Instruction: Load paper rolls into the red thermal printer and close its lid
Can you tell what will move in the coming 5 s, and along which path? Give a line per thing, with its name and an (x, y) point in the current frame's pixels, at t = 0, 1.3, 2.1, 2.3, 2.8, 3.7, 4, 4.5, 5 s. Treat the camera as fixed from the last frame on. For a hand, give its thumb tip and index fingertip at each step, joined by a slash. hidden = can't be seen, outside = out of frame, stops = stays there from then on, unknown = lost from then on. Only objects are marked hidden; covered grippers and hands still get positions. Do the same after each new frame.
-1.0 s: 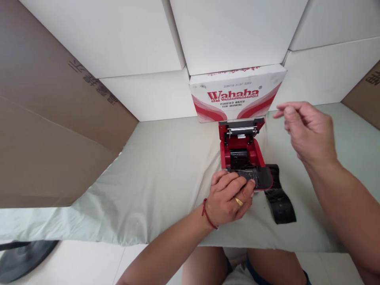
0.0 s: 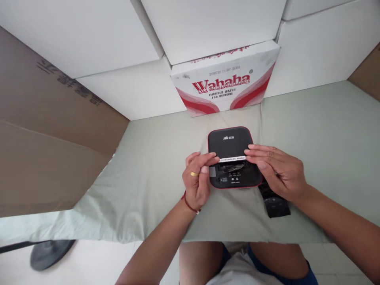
black paper roll with white core: hidden hidden (235, 154) (233, 152) (305, 165) (296, 170) stops
black paper roll with white core: (274, 199) (274, 199) (274, 199) (274, 199) (274, 199) (267, 165) (234, 150) (228, 155) (226, 157)
red thermal printer's black hinged lid: (230, 144) (229, 125) (229, 125) (229, 125) (229, 125) (229, 125) (229, 125) (229, 125) (228, 128)
left hand: (206, 169)/(215, 155) (217, 172)/(210, 136) (210, 161)/(200, 147) (206, 158)/(199, 155) (204, 166)/(199, 170) (204, 149)/(196, 165) (203, 164)/(207, 170) (232, 192)/(243, 192) (234, 195)/(246, 192)
right hand: (259, 163)/(244, 162) (255, 192)/(243, 183) (238, 154)/(235, 151) (235, 154)/(233, 147) (303, 163)/(304, 160) (268, 177)/(259, 161) (236, 150)/(228, 142) (228, 152)/(222, 148) (246, 124)/(235, 116)

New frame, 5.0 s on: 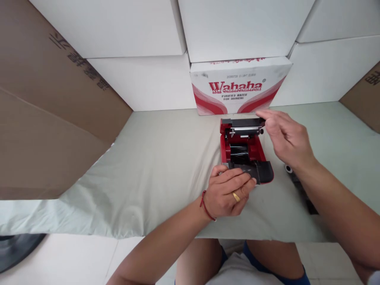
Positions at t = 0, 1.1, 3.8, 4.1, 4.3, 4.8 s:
black paper roll with white core: (293, 172) (293, 172) hidden (267, 160) (246, 147) (237, 150)
left hand: (247, 190)/(260, 186) (228, 170)/(213, 130) (224, 153)/(222, 138) (217, 149)/(213, 140) (221, 167)/(225, 153) (248, 184)/(255, 178)
right hand: (264, 122)/(251, 115) (263, 199)/(252, 182) unknown

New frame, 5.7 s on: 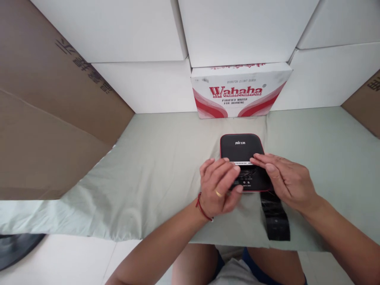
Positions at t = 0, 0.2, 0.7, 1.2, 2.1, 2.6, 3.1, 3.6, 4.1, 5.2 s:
black paper roll with white core: hidden hidden hidden hidden (239, 156) (276, 167) (317, 179) (318, 176) stops
black paper roll with white core: (274, 211) (274, 211) (274, 211) (274, 211) (274, 211) (274, 211) (274, 211) (274, 201) (320, 211) (236, 155)
red thermal printer's black hinged lid: (241, 150) (242, 151) (242, 150) (245, 128) stops
left hand: (239, 187)/(242, 168) (229, 173)/(231, 154) (232, 183)/(240, 170) (225, 170)/(210, 136) (219, 155)/(211, 153) (218, 156)/(207, 164) (169, 136)/(192, 125) (166, 136)/(193, 127) (165, 134)/(196, 127) (249, 196)/(256, 189)
right hand: (266, 167)/(252, 161) (263, 167)/(253, 158) (267, 178)/(253, 163) (272, 191)/(249, 182) (244, 154)/(241, 154) unknown

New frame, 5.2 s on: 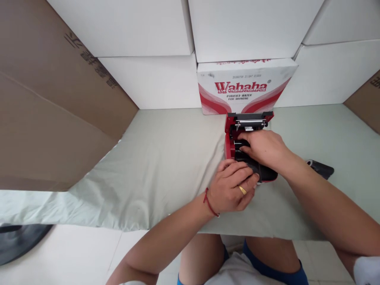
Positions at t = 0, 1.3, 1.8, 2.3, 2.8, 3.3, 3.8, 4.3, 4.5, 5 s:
black paper roll with white core: (242, 148) hidden hidden hidden (247, 150) (242, 152) (244, 150) (283, 171) (278, 180) (278, 180)
red thermal printer's black hinged lid: (249, 121) (248, 142) (248, 143) (249, 123) stops
left hand: (255, 187)/(262, 179) (221, 160)/(232, 144) (230, 162)/(229, 149) (234, 165)/(224, 131) (236, 165)/(222, 130) (204, 136)/(217, 134) (203, 138)/(204, 143) (209, 136)/(199, 154) (213, 141)/(204, 151) (214, 145)/(206, 150)
right hand: (244, 145)/(237, 140) (272, 162)/(259, 155) (269, 170)/(260, 158) (262, 189)/(256, 181) (261, 189)/(256, 182) (244, 149)/(242, 153) (246, 152)/(245, 147) (279, 169)/(280, 167) (292, 161)/(289, 159) (311, 166)/(312, 164)

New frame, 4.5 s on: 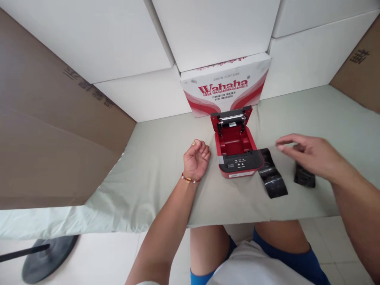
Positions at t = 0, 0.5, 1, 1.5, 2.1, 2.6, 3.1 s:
black paper roll with white core: (304, 162) (307, 149) (251, 144) (232, 142) stops
red thermal printer's black hinged lid: (232, 119) (232, 119) (232, 119) (232, 119) (232, 124) (233, 136) (234, 136)
left hand: (203, 141)/(197, 151) (204, 144)/(199, 150) (211, 152)/(214, 152) (239, 169)/(242, 159) (244, 178)/(251, 172) (223, 167)/(224, 148) (220, 158)/(214, 143)
right hand: (278, 147)/(277, 146) (301, 149)/(304, 147) (247, 149)/(242, 142) (233, 141)/(227, 139) (251, 117)/(238, 117) (256, 146)/(243, 146) (255, 154)/(243, 150)

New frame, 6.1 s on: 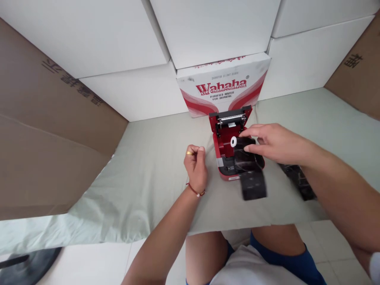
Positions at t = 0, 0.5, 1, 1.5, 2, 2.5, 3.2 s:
black paper roll with white core: (243, 144) (232, 143) (229, 145) hidden hidden hidden (231, 145)
red thermal printer's black hinged lid: (230, 119) (230, 119) (230, 119) (231, 138) (233, 139) stops
left hand: (203, 146)/(201, 157) (239, 175)/(242, 169) (241, 176)/(248, 173) (223, 168)/(223, 152) (219, 157)/(213, 145) (223, 161)/(207, 131) (203, 145)/(208, 132)
right hand: (246, 145)/(237, 140) (236, 141)/(231, 137) (251, 107)/(247, 99) (257, 147)/(240, 143) (255, 157)/(242, 149) (255, 177)/(245, 169) (236, 144)/(236, 144)

